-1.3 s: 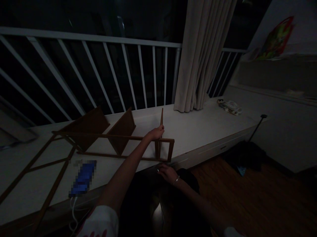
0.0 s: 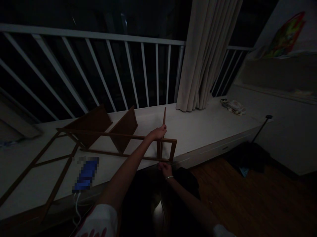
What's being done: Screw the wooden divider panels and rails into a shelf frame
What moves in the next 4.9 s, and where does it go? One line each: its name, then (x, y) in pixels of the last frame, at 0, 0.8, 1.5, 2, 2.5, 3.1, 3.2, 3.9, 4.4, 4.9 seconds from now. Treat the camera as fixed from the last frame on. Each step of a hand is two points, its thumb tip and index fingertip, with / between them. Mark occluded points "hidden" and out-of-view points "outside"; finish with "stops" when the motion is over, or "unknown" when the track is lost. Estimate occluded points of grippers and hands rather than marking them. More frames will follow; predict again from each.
right hand: (160, 163)/(158, 165) (161, 163)/(162, 167) (161, 163)/(161, 167) (162, 163)/(166, 164) (160, 165)/(164, 168) (160, 164)/(163, 168) (160, 164)/(162, 168) (160, 164)/(162, 169) (161, 164)/(159, 168) (161, 165)/(160, 166)

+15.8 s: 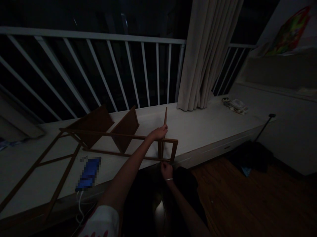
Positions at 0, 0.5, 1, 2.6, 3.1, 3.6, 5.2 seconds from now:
small metal hex key: (162, 163) (162, 163) (162, 163) (159, 144) stops
right hand: (163, 163)/(162, 166) (163, 164)/(161, 164) (163, 165)/(162, 167) (160, 143)/(157, 145) stops

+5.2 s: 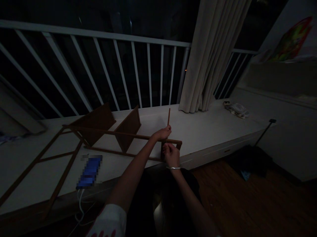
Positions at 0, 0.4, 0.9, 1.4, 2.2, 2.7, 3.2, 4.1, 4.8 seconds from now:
small metal hex key: (165, 144) (166, 144) (166, 143) (166, 142) (168, 149) (166, 164) stops
right hand: (167, 145)/(164, 147) (167, 145)/(164, 146) (167, 144)/(165, 146) (167, 142)/(165, 145) (169, 150)/(166, 152) (166, 164)/(164, 168) (164, 165)/(162, 167) stops

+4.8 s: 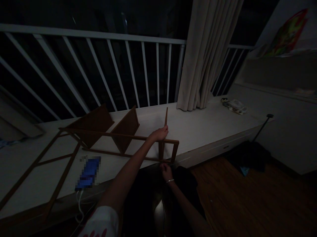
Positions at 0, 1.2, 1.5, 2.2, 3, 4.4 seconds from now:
right hand: (162, 165)/(161, 167) (161, 165)/(160, 167) (162, 164)/(160, 167) (162, 164)/(160, 166) (163, 164)/(161, 164) (164, 165)/(167, 167)

